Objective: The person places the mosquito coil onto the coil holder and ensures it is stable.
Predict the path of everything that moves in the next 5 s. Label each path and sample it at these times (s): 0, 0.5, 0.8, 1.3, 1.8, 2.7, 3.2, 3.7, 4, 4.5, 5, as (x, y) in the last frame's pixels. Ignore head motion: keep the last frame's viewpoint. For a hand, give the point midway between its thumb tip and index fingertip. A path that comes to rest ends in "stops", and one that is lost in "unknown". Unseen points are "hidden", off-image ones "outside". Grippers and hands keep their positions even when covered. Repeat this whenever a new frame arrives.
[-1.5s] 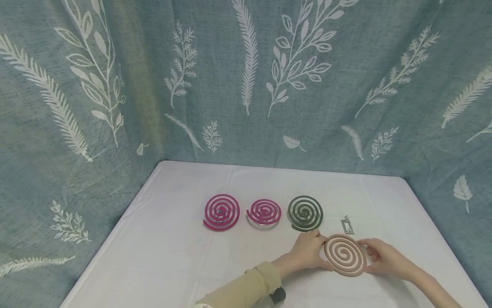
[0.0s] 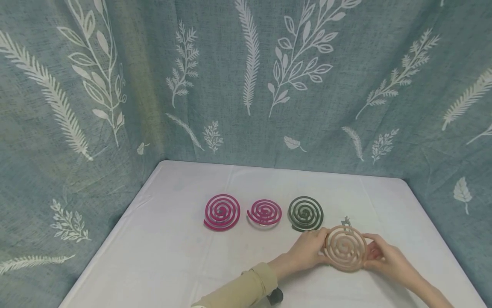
tan mosquito coil: (346, 248) (349, 238) (351, 228) (355, 217) (356, 210) (350, 218) stops
left hand: (320, 243) (322, 233) (322, 227) (322, 217) (325, 212) (321, 222) (322, 225) (322, 224) (323, 223) stops
right hand: (350, 246) (353, 238) (358, 229) (363, 220) (365, 214) (356, 223) (355, 225) (354, 222) (353, 220) stops

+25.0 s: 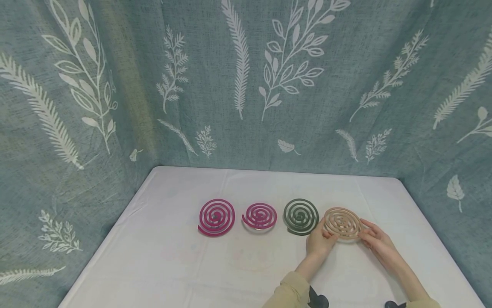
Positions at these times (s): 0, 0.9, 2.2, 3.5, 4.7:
left hand: (318, 223) (318, 224) (318, 224) (318, 224) (317, 245)

